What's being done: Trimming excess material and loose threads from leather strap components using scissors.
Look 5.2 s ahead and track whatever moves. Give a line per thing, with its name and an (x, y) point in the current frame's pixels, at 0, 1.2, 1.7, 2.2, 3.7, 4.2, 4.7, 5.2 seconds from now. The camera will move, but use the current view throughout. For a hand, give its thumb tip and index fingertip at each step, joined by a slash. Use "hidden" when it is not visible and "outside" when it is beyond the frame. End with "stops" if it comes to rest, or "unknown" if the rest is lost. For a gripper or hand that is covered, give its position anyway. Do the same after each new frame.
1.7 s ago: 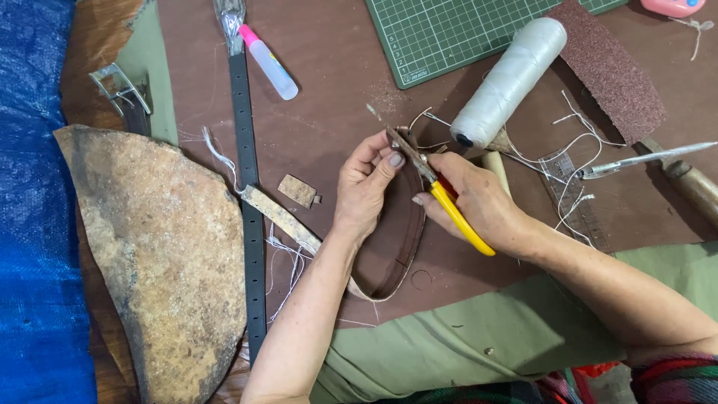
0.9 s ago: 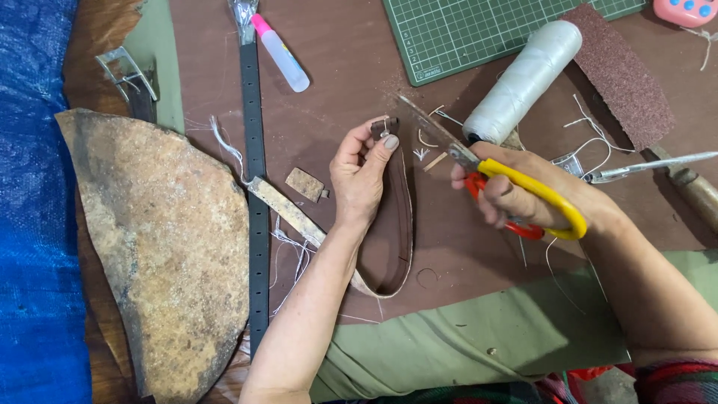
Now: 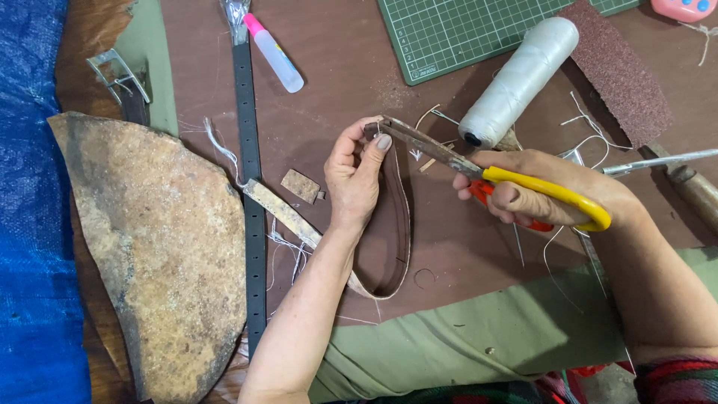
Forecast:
scissors with yellow and orange handles: (473, 171) (475, 171) (472, 171) (474, 173) (449, 181) (450, 176) (458, 167) (471, 150)
left hand: (384, 138)/(376, 121) (396, 145)/(393, 131) (393, 145)/(387, 129) (385, 142)/(376, 127) (385, 146)/(376, 137) (391, 152)/(389, 144) (388, 146)/(379, 135) (397, 145)/(386, 131)
right hand: (487, 192)/(461, 197) (485, 221)/(451, 173) (483, 217)/(471, 192) (499, 192)/(473, 211) (446, 209)/(446, 205) (440, 206)/(442, 196) (459, 191)/(447, 182) (446, 184)/(445, 157)

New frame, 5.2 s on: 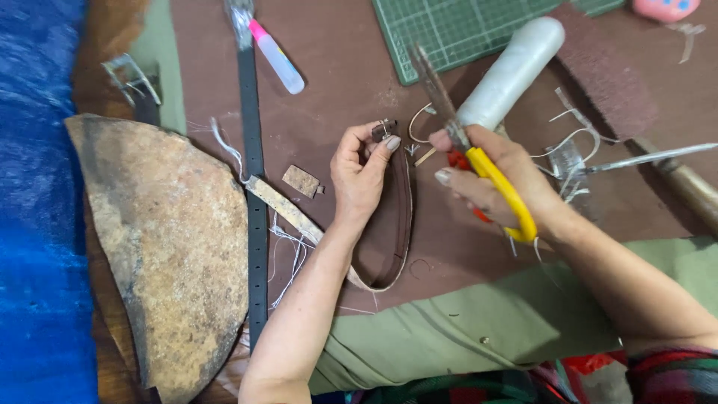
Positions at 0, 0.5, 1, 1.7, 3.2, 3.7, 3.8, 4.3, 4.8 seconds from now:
scissors with yellow and orange handles: (462, 141) (544, 272) outside outside (489, 278) (517, 394) stops
brown leather strap: (366, 287) (326, 302) (335, 360) (379, 326) (383, 300) (380, 307) (377, 308) (377, 301) (378, 294)
left hand: (392, 139)/(380, 125) (409, 256)/(431, 247) (442, 346)/(448, 341) (459, 360)/(467, 356) (454, 322)/(458, 316) (445, 327)/(454, 317) (445, 330)/(452, 316) (461, 328)/(468, 318) (462, 325)/(470, 316)
right hand: (439, 175)/(438, 149) (480, 249)/(480, 224) (490, 364)/(472, 343) (479, 347)/(476, 337) (481, 285)/(470, 230) (492, 336)/(477, 325) (490, 338)/(475, 326) (493, 325)/(480, 312) (492, 309)/(483, 311)

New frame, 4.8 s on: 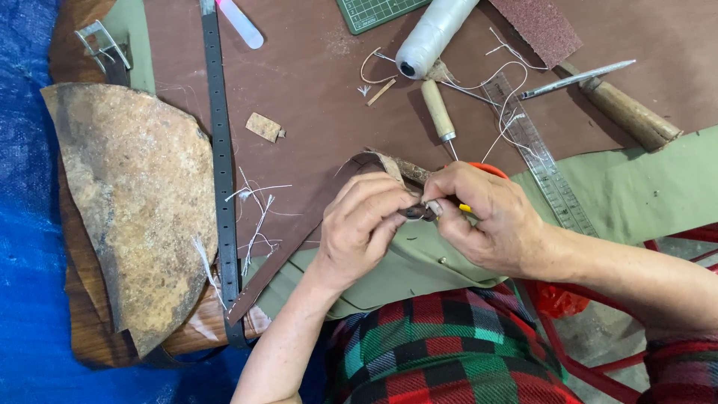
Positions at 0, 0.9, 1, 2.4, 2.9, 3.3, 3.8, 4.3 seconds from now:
brown leather strap: (330, 189) (326, 190) (326, 190) (325, 188) (322, 189) (297, 182) stops
left hand: (408, 209)/(414, 199) (411, 227)/(402, 201) (409, 225)/(402, 200) (403, 218)/(398, 198) (407, 209)/(400, 197) (394, 216)/(395, 203) (407, 217)/(396, 191) (392, 197)/(386, 183)
right hand: (437, 197)/(429, 200) (431, 218)/(405, 198) (428, 217)/(408, 199) (428, 208)/(406, 195) (427, 199)/(415, 188) (447, 191)/(433, 191) (420, 205)/(410, 194) (419, 184)/(412, 181)

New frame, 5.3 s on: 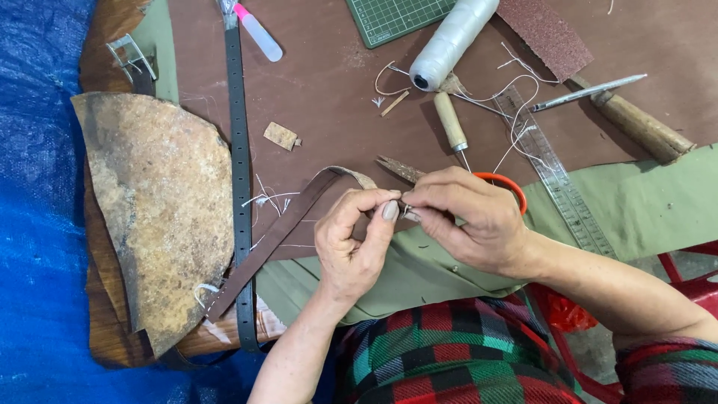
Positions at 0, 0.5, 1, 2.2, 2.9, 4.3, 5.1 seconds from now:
left hand: (394, 204)/(395, 193) (403, 216)/(401, 195) (400, 213)/(398, 196) (395, 199)/(395, 180) (383, 197)/(378, 180) (384, 186)/(382, 166) (362, 184)/(359, 166)
right hand: (413, 205)/(407, 201) (420, 209)/(414, 203) (414, 208)/(409, 203) (417, 200)/(412, 198) (419, 208)/(413, 201) (402, 188)/(396, 183) (397, 196)/(398, 194)

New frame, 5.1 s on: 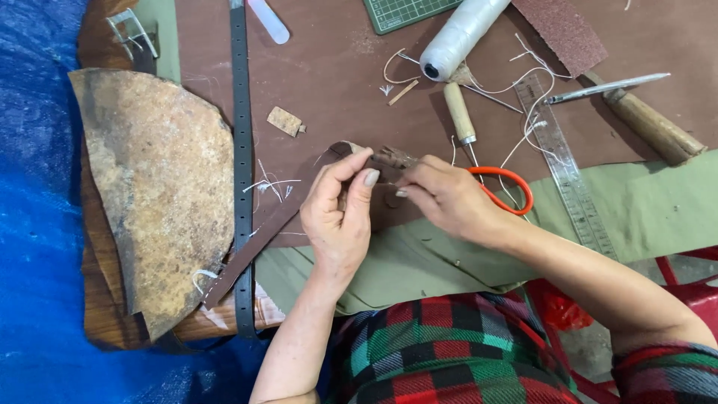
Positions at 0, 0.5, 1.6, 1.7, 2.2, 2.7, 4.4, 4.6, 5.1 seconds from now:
brown leather strap: (314, 174) (319, 171) (323, 178) (323, 177) (323, 176) (322, 175) (313, 88) (301, 57) (291, 47)
left hand: (368, 170)/(366, 152) (383, 178)/(379, 161) (375, 202)/(378, 187) (376, 202)/(378, 189) (376, 196)/(380, 183) (389, 193)/(397, 167) (288, 14)/(293, 19) (363, 95)/(369, 107) (374, 107)/(375, 114)
right hand: (403, 186)/(403, 183) (410, 192)/(414, 153) (411, 195)/(410, 174) (411, 194)/(413, 166) (409, 199)/(408, 193) (411, 203)/(405, 191) (413, 101)/(419, 104) (399, 91)/(403, 95) (390, 100)/(391, 100)

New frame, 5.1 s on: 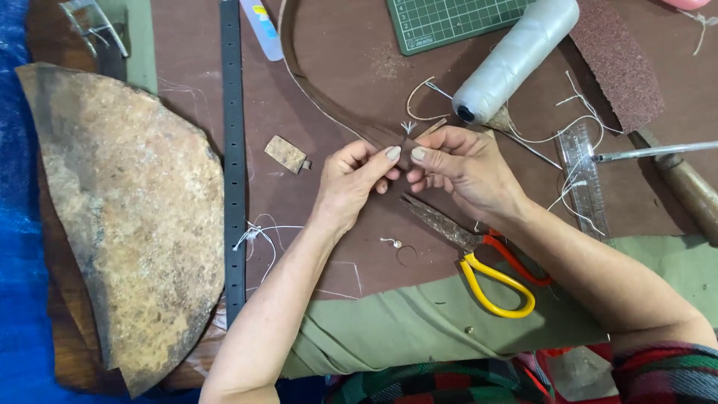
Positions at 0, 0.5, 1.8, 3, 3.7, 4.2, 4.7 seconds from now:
scissors with yellow and orange handles: (466, 240) (466, 240) (466, 240) (466, 240) (470, 250) (539, 290) (510, 227)
brown leather strap: (297, 73) (302, 76) (301, 69) (323, 66) (325, 83) (320, 91) (334, 98)
left hand: (393, 151)/(393, 157) (390, 157)/(390, 164) (383, 155)/(382, 161) (398, 166)/(395, 152) (395, 160)/(388, 149) (395, 169)/(389, 157) (422, 204)/(424, 190)
right hand: (414, 149)/(414, 147) (423, 145)/(413, 150) (411, 170)/(411, 139) (419, 164)/(413, 141) (485, 295)/(484, 251) (520, 309)/(553, 297) (522, 241)/(536, 191)

